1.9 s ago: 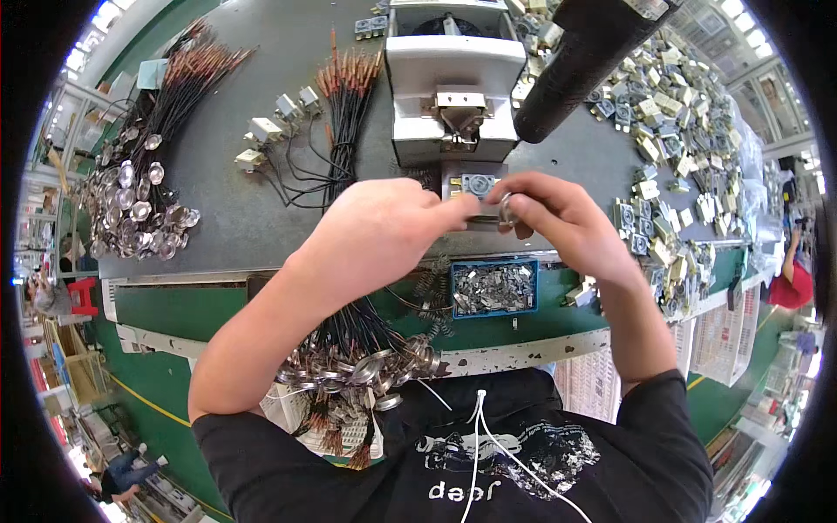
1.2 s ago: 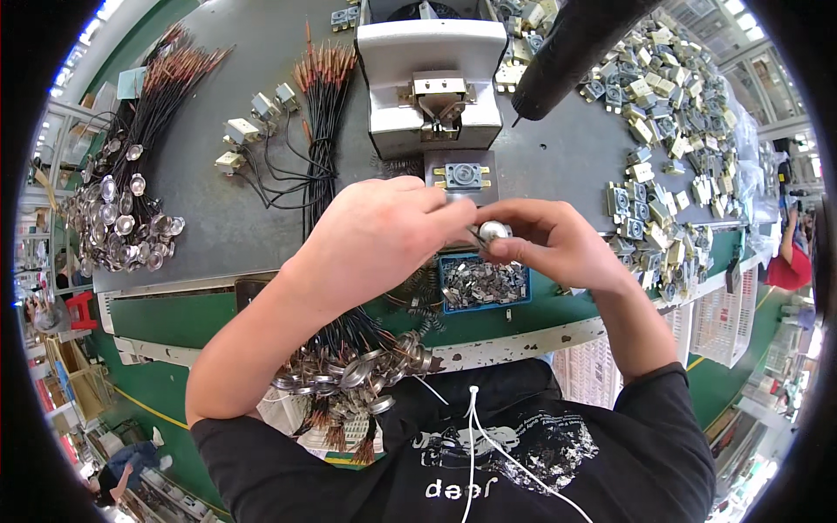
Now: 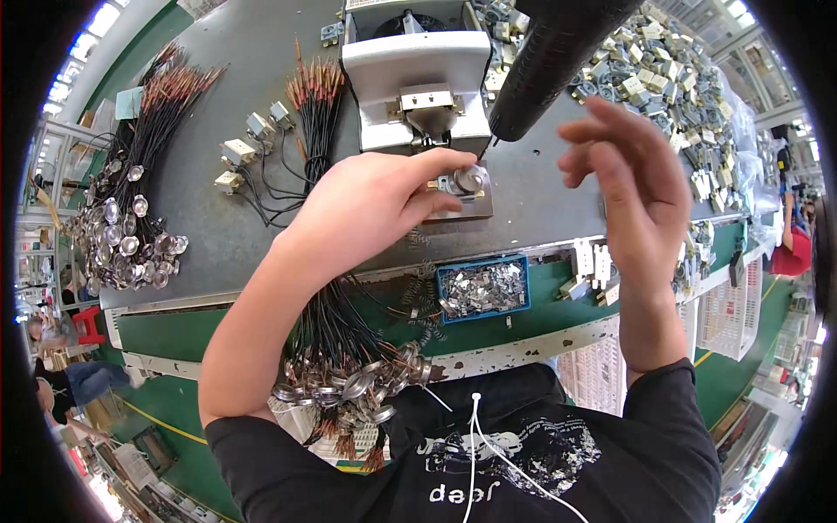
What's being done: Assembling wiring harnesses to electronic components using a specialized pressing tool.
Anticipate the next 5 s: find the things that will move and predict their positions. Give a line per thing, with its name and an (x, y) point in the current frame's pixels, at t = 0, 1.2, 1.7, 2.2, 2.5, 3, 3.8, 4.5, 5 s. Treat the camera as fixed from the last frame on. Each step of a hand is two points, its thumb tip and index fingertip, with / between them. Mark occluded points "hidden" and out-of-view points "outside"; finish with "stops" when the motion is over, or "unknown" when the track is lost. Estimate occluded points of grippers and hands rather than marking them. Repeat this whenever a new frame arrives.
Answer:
black electric screwdriver: (549, 59) outside (512, 6) (584, 68) (586, 66) (582, 73) outside outside outside
right hand: (589, 154)/(570, 103) outside (407, 15)/outside (504, 54)/(507, 26) (503, 62)/outside (497, 71)/outside unknown

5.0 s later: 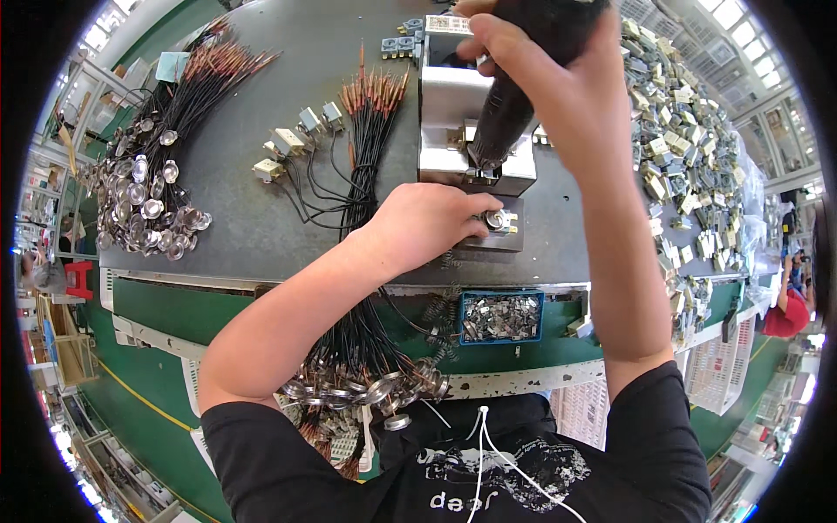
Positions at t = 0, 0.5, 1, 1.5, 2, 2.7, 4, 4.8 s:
black electric screwdriver: (536, 52) (540, 55) (656, 133) (639, 143) (626, 143) (617, 157) (644, 107) (562, 63)
left hand: (475, 234)/(487, 205) (480, 241)/(492, 215) (479, 235)/(485, 207) (479, 239)/(484, 212) (479, 239)/(485, 211) (481, 240)/(483, 212) (492, 318)/(505, 310) (491, 298)/(506, 291)
right hand: (455, 37)/outside (474, 47)/outside (584, 108)/(582, 93) (574, 122)/(578, 105) (564, 129)/(601, 87) (539, 151)/(603, 79) (578, 66)/(593, 46) (505, 47)/(542, 9)

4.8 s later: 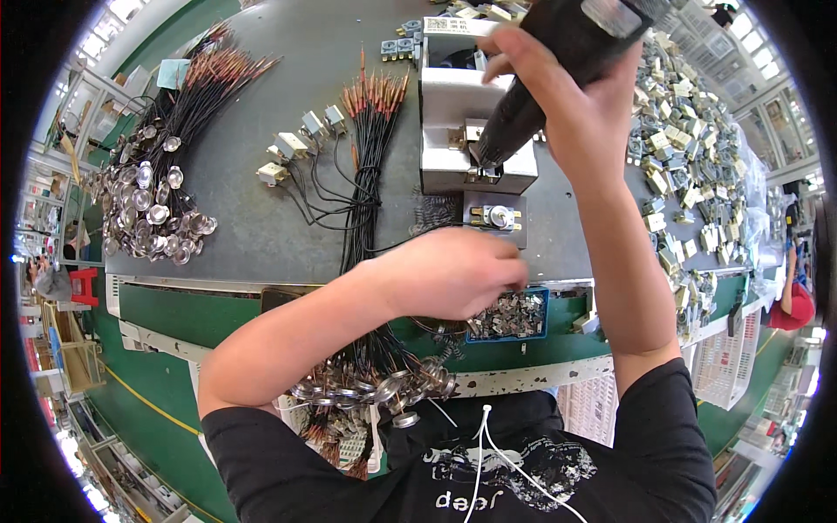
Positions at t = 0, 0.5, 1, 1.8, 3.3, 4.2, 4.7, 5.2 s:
black electric screwdriver: (565, 55) (657, 131) (620, 116) (556, 105) (644, 101) (622, 99) stops
metal diaphragm with black capillary lead: (500, 216) (500, 216) (500, 216) (500, 216) (491, 237) hidden hidden hidden
thermostat switch body: (496, 218) (496, 218) (496, 218) (496, 218) (494, 239) (274, 174) stops
thermostat switch body: hidden hidden hidden hidden hidden (602, 195) (517, 225) (496, 216)
left hand: (499, 291)/(514, 284) (482, 234)/(477, 225) (476, 235)/(477, 226) (484, 232)/(473, 210) (471, 253)/(494, 229) (408, 199)/(403, 187) (375, 180)/(374, 162) (381, 208)/(391, 178)
right hand: (510, 40)/(545, 3) (605, 94)/(590, 75) (537, 111)/(543, 101) (477, 126)/(490, 113) (594, 104)/(662, 54) (624, 216)/(621, 181) (543, 244)/(527, 225) (514, 233)/(510, 220)

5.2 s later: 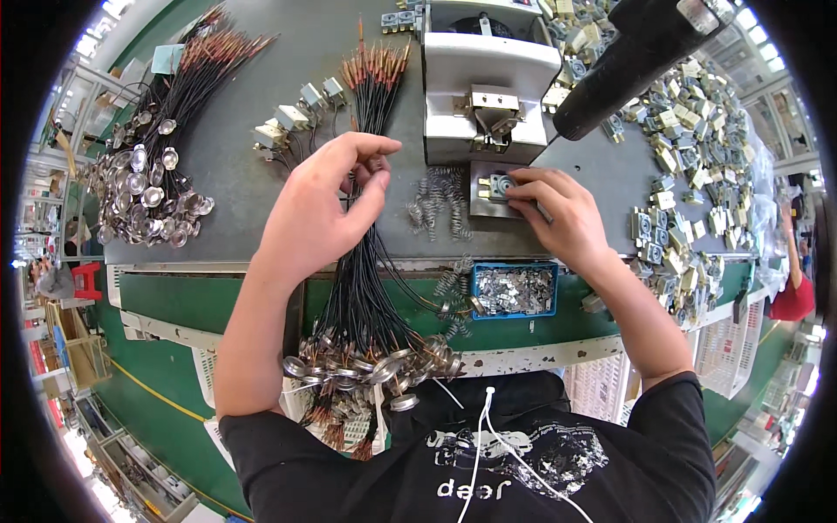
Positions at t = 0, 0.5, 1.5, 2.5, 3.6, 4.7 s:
black electric screwdriver: (628, 63) (628, 63) (628, 63) (628, 63) (628, 63) (666, 98)
metal diaphragm with black capillary lead: hidden hidden hidden (545, 227) (502, 223) (492, 187)
left hand: (378, 179)/(388, 147) (361, 271)/(386, 260) (438, 191)/(449, 170) (477, 229)/(481, 211) (477, 245)/(472, 220) (486, 201)/(493, 175)
right hand: (518, 205)/(513, 191) (425, 287)/(423, 271) (515, 254)/(499, 232) (529, 247)/(528, 208) (513, 238)/(498, 207) (674, 41)/outside

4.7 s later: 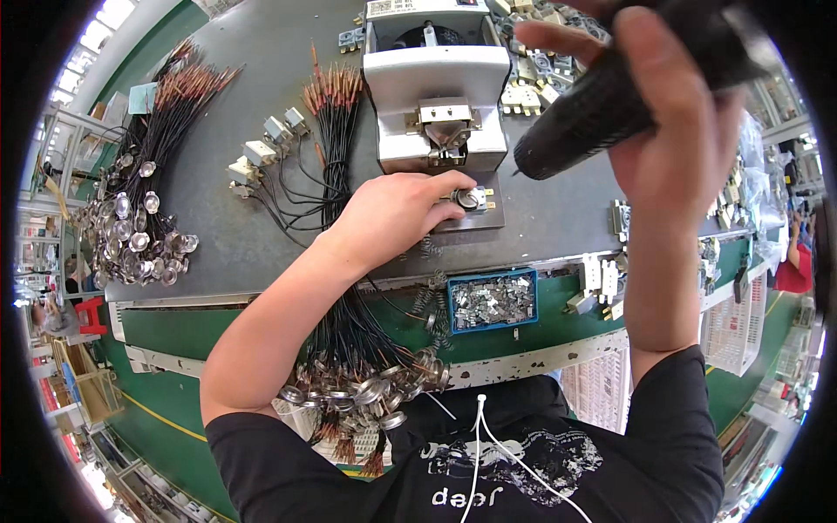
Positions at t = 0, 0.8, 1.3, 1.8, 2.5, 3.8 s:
black electric screwdriver: (634, 85) (566, 30) (499, 18) (528, 17) (570, 26) (555, 22)
right hand: (625, 14)/outside outside outside (423, 13)/outside (478, 4)/outside (445, 0)/outside

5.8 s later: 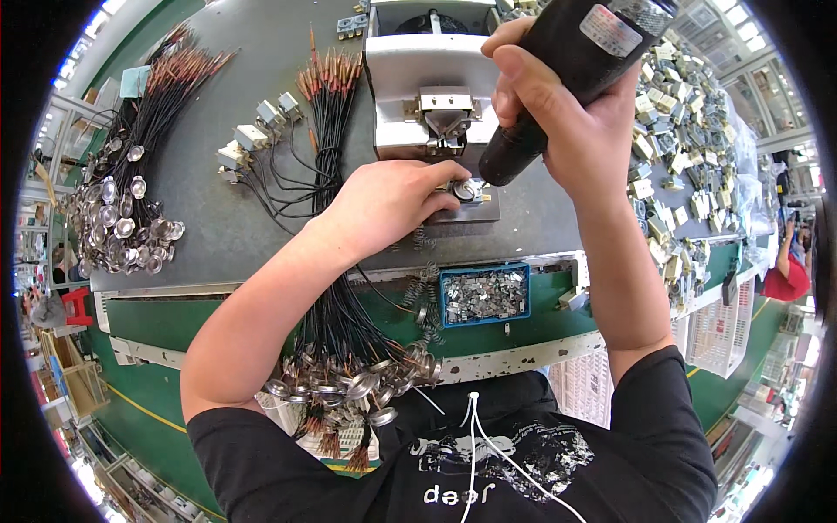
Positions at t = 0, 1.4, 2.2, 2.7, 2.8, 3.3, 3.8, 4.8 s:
black electric screwdriver: (575, 68) (655, 138) (572, 26) (570, 21) (569, 18) (601, 56) (656, 80) (502, 54)
left hand: (453, 202)/(455, 177) (464, 306)/(466, 303) (476, 299)/(484, 288) (467, 276)/(481, 269) (466, 273)/(479, 265) (439, 199)/(430, 186) (448, 211)/(446, 203) (443, 209)/(441, 203)
right hand: (485, 65)/(500, 53) (595, 27)/(603, 19) (480, 7)/outside (482, 3)/outside (475, 1)/outside (499, 30)/(503, 15) (546, 46)/(539, 33) (415, 84)/(472, 27)

